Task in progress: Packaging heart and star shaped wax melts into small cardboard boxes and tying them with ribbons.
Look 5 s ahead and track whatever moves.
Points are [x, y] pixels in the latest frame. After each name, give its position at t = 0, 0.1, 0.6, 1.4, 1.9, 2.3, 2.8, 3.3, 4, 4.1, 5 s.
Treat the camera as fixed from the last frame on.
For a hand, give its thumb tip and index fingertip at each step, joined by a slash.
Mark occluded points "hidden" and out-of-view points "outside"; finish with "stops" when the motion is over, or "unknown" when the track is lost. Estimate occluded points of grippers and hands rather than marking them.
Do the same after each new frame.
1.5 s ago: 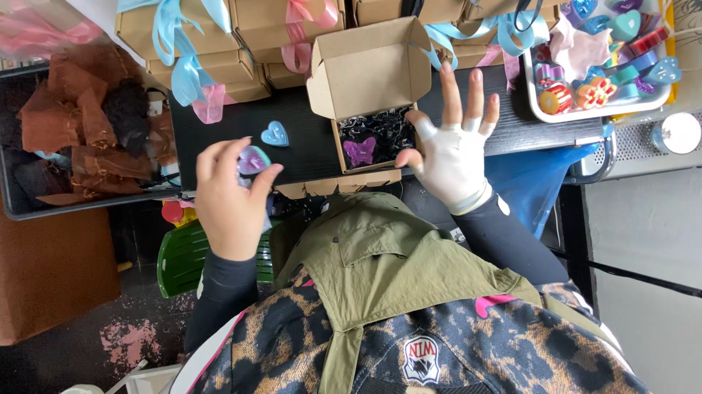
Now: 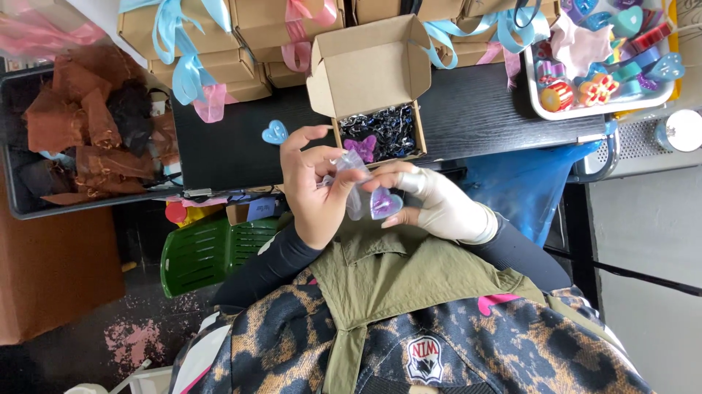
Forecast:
purple and teal heart wax melt: [385, 204] [393, 197] [419, 194] [424, 208] [420, 213] [413, 211] [416, 199] [388, 194] [376, 226] [371, 215] [363, 199]
sheer grey organza bag: [350, 178] [354, 178] [370, 184] [377, 213] [365, 221] [380, 202] [382, 196] [381, 191] [386, 219] [383, 207] [374, 191]
left hand: [360, 167]/[336, 148] [355, 165]/[333, 148] [368, 177]/[361, 175] [344, 221]/[359, 185] [373, 222]/[346, 202] [394, 252]/[394, 155] [382, 210]/[386, 179] [401, 213]/[387, 182] [380, 202]/[398, 204] [372, 176]/[386, 193] [351, 162]/[367, 137]
right hand: [386, 231]/[368, 189] [393, 223]/[377, 182] [415, 216]/[404, 179] [424, 235]/[405, 199] [422, 241]/[402, 205] [411, 235]/[400, 200] [412, 233]/[416, 182] [388, 220]/[399, 191] [412, 213]/[418, 209] [413, 206]/[419, 202] [401, 195]/[394, 202]

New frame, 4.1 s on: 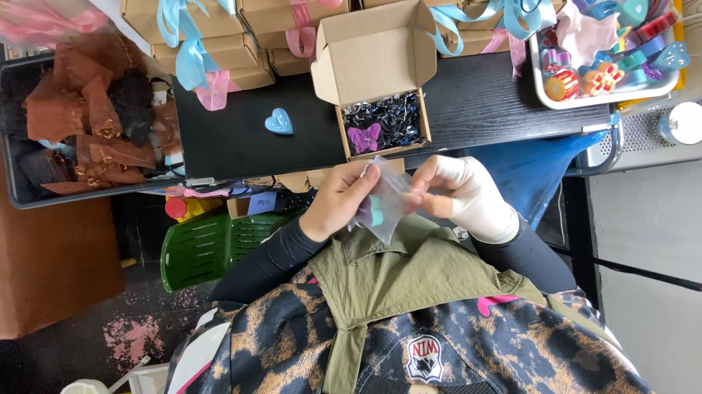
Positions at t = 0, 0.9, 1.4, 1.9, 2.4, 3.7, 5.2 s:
purple and teal heart wax melt: [371, 211] [363, 196] [362, 191] [409, 144] [398, 138] stops
blue heart wax melt: [279, 121] [279, 121] [279, 121] [279, 121] [279, 121] [279, 121] [413, 176]
sheer grey organza bag: [383, 204] [375, 188] [368, 186] [414, 142] [403, 129] [406, 130] [397, 126]
left hand: [373, 172]/[386, 189] [352, 158]/[368, 132] [338, 144]/[360, 137] [372, 161]/[359, 142] [369, 161]/[369, 155] [404, 144]/[395, 127] [387, 188]/[372, 132]
right hand: [414, 202]/[420, 199] [402, 191]/[394, 199] [413, 217]/[416, 188] [418, 151]/[420, 137] [403, 138]/[414, 116] [417, 151]/[426, 137] [419, 203]/[402, 140]

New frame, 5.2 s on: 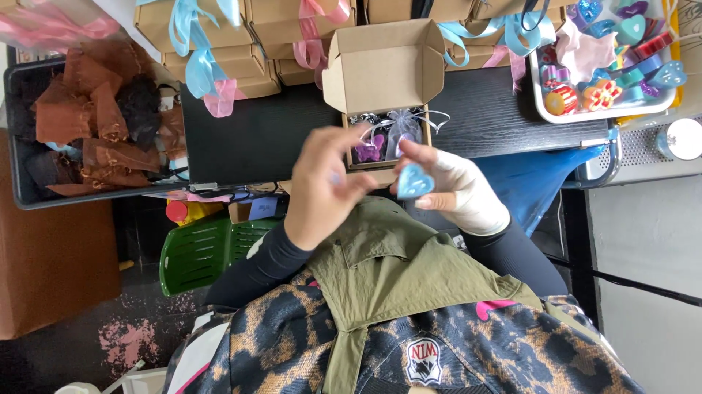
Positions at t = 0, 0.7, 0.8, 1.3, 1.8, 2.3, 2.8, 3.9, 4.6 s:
blue heart wax melt: [414, 182] [415, 195] [409, 203] [392, 209] [409, 199] [420, 209] [430, 221] [381, 193] [373, 198]
sheer grey organza bag: hidden [370, 177] [373, 180] [368, 185] [371, 199] [370, 221] [390, 211] [385, 184] [375, 189]
left hand: [388, 193]/[374, 137] [356, 165]/[343, 110] [364, 173]/[346, 111] [369, 191]/[350, 128] [383, 211]/[389, 170] [360, 200]/[361, 201] [398, 243]/[411, 204] [405, 213]/[394, 170] [369, 158]/[385, 157]
right hand: [420, 209]/[403, 146] [414, 222]/[406, 181] [410, 228]/[401, 187] [399, 236]/[379, 193] [413, 228]/[398, 188] [429, 237]/[405, 200] [437, 252]/[419, 211] [392, 201]/[400, 191] [399, 200]/[400, 184]

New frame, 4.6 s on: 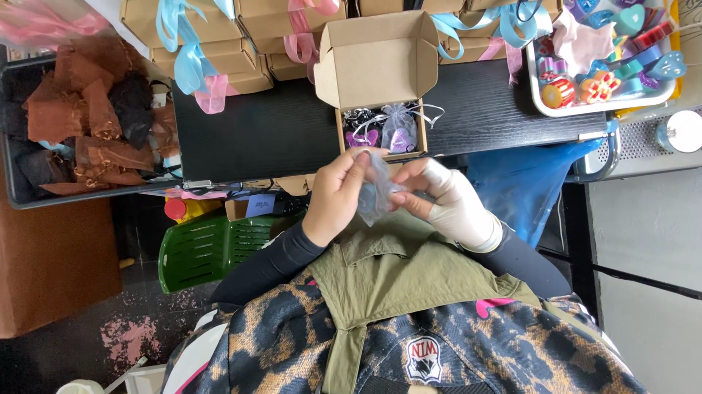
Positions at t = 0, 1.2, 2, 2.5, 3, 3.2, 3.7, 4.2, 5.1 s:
small cardboard mailer box: [378, 97] [378, 97] [371, 116] [374, 111] [371, 111] [371, 110] [372, 111] [373, 111] [377, 116]
purple butterfly wax melt: [361, 139] [361, 139] [360, 158] hidden hidden hidden hidden hidden [361, 164]
purple and teal heart wax melt: [400, 141] [400, 141] [399, 156] stops
blue heart wax melt: [372, 198] [396, 173] [384, 138] [388, 132] [391, 133] [392, 133] [394, 134] [386, 133] [384, 136]
sheer grey organza bag: [399, 130] [399, 130] [396, 153] [401, 153] stops
sheer grey organza bag: [374, 189] [402, 167] [381, 135] [389, 126] [402, 127] [402, 127] [397, 132] [388, 132] [382, 133]
black shredded paper filler: [366, 118] [366, 118] [352, 136] hidden hidden hidden hidden hidden [355, 145]
left hand: [368, 158]/[384, 156] [365, 147]/[370, 141] [367, 180]/[361, 174] [380, 159]/[379, 149] [387, 143]/[396, 127] [395, 150]/[391, 130] [392, 150]/[393, 117] [385, 148]/[386, 123] [378, 184]/[306, 111]
right hand: [399, 200]/[399, 184] [397, 175]/[401, 156] [394, 132]/[384, 124] [406, 133]/[416, 110] [403, 161]/[412, 148] [403, 163]/[411, 152] [413, 142]/[442, 104] [391, 175]/[399, 142] [435, 109]/[423, 74]

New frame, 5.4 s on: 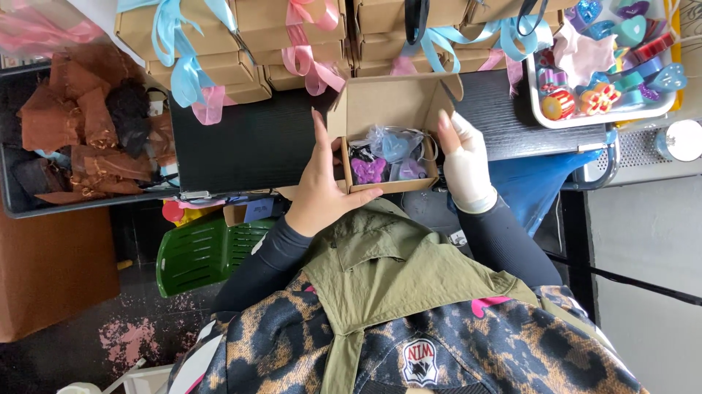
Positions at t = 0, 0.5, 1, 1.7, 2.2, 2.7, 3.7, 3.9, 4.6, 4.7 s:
small cardboard mailer box: [391, 137] [397, 153] [395, 164] [395, 173] [385, 189] [373, 154] [376, 107] stops
blue heart wax melt: [393, 146] [395, 158] [401, 163] hidden hidden hidden hidden hidden hidden hidden
sheer grey organza bag: [391, 143] [392, 154] [400, 163] hidden hidden hidden hidden hidden hidden hidden
black ribbon: hidden hidden hidden hidden hidden hidden [186, 196] [183, 199] [169, 199] [194, 214]
left hand: [382, 194]/[311, 113] [366, 184]/[340, 123] [374, 194]/[352, 137] [379, 205]/[359, 163] [364, 194]/[341, 135] [353, 181]/[363, 173] [201, 195]/[188, 203] [192, 203]/[190, 206] [162, 206]/[158, 219] [171, 225]/[162, 239]
right hand: [441, 119]/[425, 104] [456, 145]/[440, 116] [464, 216]/[451, 117] [435, 189]/[434, 143] [415, 199]/[428, 128] [403, 182]/[385, 173] [373, 146]/[371, 126] stops

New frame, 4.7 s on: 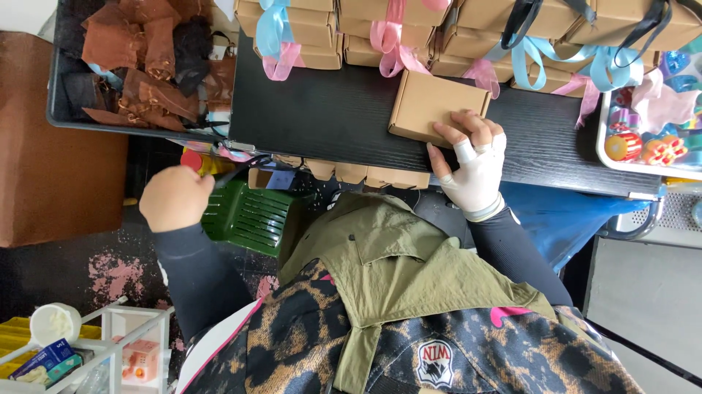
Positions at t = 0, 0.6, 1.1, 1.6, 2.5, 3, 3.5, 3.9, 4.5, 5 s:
small cardboard mailer box: [439, 108] [439, 108] [439, 108] [439, 108] [439, 108] [440, 116] [441, 134] [412, 155] [380, 158] [398, 150]
black ribbon: [233, 172] [338, 182] [352, 183] [426, 183] [422, 168] [378, 165] [402, 175] [420, 182] [444, 191] [453, 168]
left hand: [209, 177]/[196, 189] [410, 252]/[402, 236] [426, 239]/[419, 236] [390, 176]/[390, 184] [357, 171]/[359, 141] [351, 161]/[365, 120] [408, 158]/[410, 119] [396, 144]/[418, 121] [363, 134]/[397, 136] [388, 136]/[390, 91]
right hand: [431, 148]/[438, 126] [430, 205]/[411, 155] [439, 233]/[424, 190] [520, 218]/[494, 218] [606, 171]/[602, 158] [450, 156]/[484, 92] [439, 184]/[507, 125] [541, 175]/[498, 130] [482, 182]/[441, 202] [481, 170]/[471, 186]

